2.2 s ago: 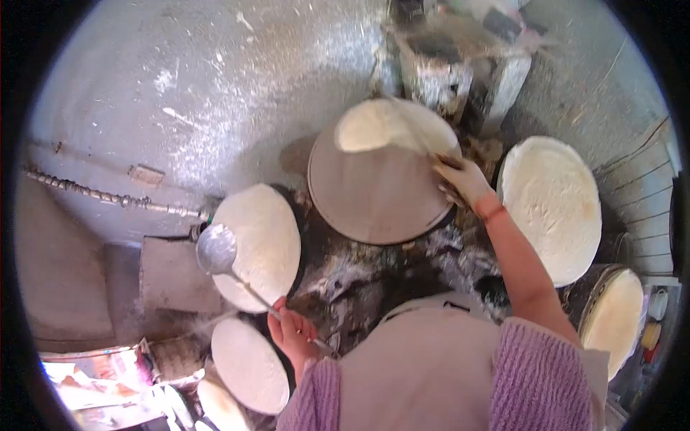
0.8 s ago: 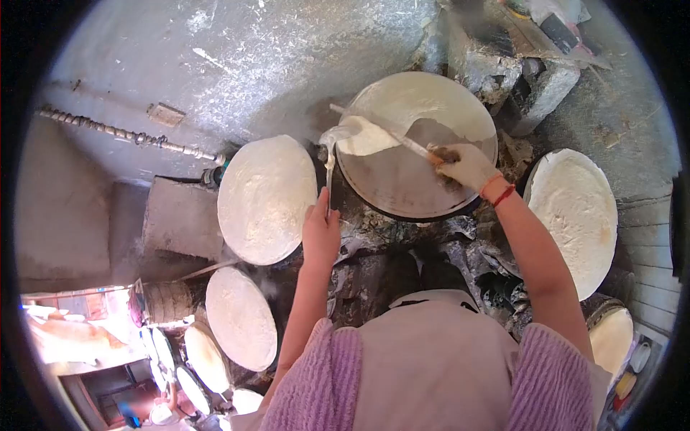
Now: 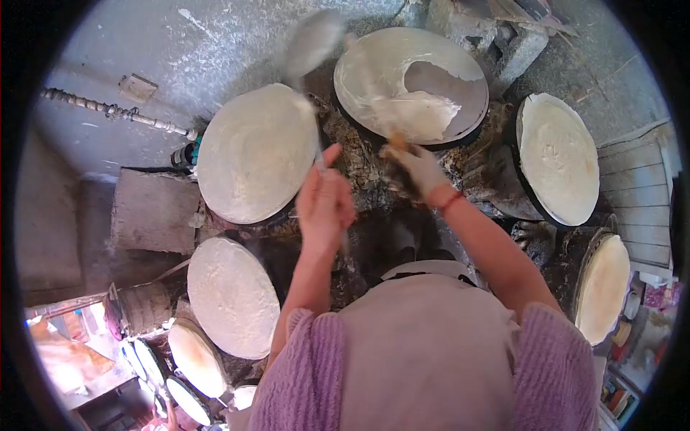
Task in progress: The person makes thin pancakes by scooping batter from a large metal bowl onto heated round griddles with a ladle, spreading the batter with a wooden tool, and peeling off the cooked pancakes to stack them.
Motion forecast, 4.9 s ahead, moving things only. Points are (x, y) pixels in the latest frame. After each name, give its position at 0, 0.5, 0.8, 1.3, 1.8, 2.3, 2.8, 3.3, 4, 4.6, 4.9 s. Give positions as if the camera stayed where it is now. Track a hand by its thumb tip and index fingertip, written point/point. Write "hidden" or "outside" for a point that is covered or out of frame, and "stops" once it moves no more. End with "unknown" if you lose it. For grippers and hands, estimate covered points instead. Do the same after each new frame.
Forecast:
long-handled metal ladle: (314, 124) (245, 221) (265, 209) (308, 210) (280, 212) (345, 136) (423, 143) (389, 118) (234, 129) (400, 165) (468, 155)
flat wooden spreader stick: (379, 102) (446, 120) (441, 141) (466, 88) (478, 111) (465, 79) (477, 120) (502, 112) (398, 166) (635, 175) (618, 119)
large thin cooked pancake: (558, 158) (558, 158) (558, 158) (558, 158) (558, 158) (558, 158) (558, 158) (558, 158) (558, 158) (556, 160) (536, 161)
left hand: (334, 175)/(336, 153) (268, 240)/(273, 228) (287, 234)/(292, 221) (335, 239)/(335, 227) (313, 246)/(313, 235) (357, 172)/(360, 163) (441, 155)/(440, 154) (381, 151)/(407, 138) (211, 154)/(239, 141) (367, 172)/(398, 166) (456, 142)/(472, 140)
right hand: (394, 149)/(392, 152) (469, 173)/(464, 176) (469, 168)/(477, 175) (488, 132)/(484, 133) (480, 144)/(480, 134) (478, 117)/(480, 111) (490, 157)/(482, 150) (500, 146)/(495, 137) (440, 212)/(443, 194) (609, 191)/(607, 186) (602, 140)/(602, 133)

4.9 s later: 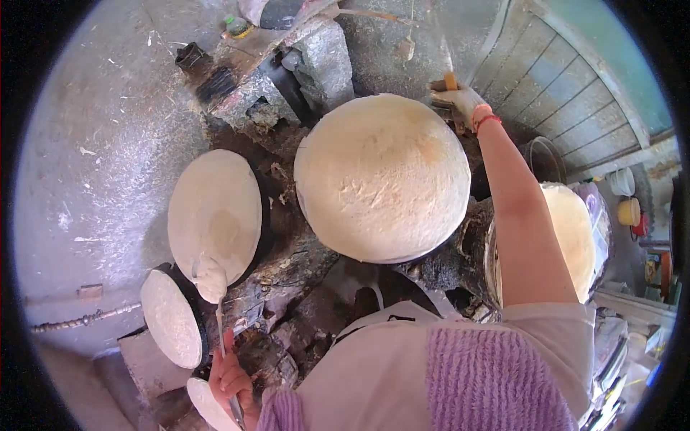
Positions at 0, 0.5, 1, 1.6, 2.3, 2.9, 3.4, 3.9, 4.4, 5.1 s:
long-handled metal ladle: (219, 315) (224, 308) (227, 309) (337, 289) (436, 188) (328, 155) (232, 249) (255, 247) (416, 221) (411, 217)
flat wooden spreader stick: (443, 45) (385, 46) (449, 152) (496, 297) (515, 235) (435, 168) (404, 157) (441, 189) (432, 172) (432, 165)
large thin cooked pancake: (382, 178) (383, 169) (445, 113) (569, 270) (550, 262) stops
left hand: (200, 318)/(217, 298) (220, 313)/(240, 291) (218, 341)/(236, 324) (286, 319)/(333, 310) (420, 201)/(434, 204) (344, 178)/(344, 167) (242, 272)/(246, 258) (281, 292)/(277, 277) (413, 277)/(415, 259) (410, 270)/(410, 259)
right hand: (436, 94)/(435, 84) (411, 95)/(399, 79) (562, 91)/(562, 62) (538, 336)/(542, 328) (494, 322)/(515, 302) (426, 227)/(434, 210) (415, 210)/(422, 195) (443, 221)/(448, 204) (452, 223)/(451, 208) (456, 213)/(455, 196)

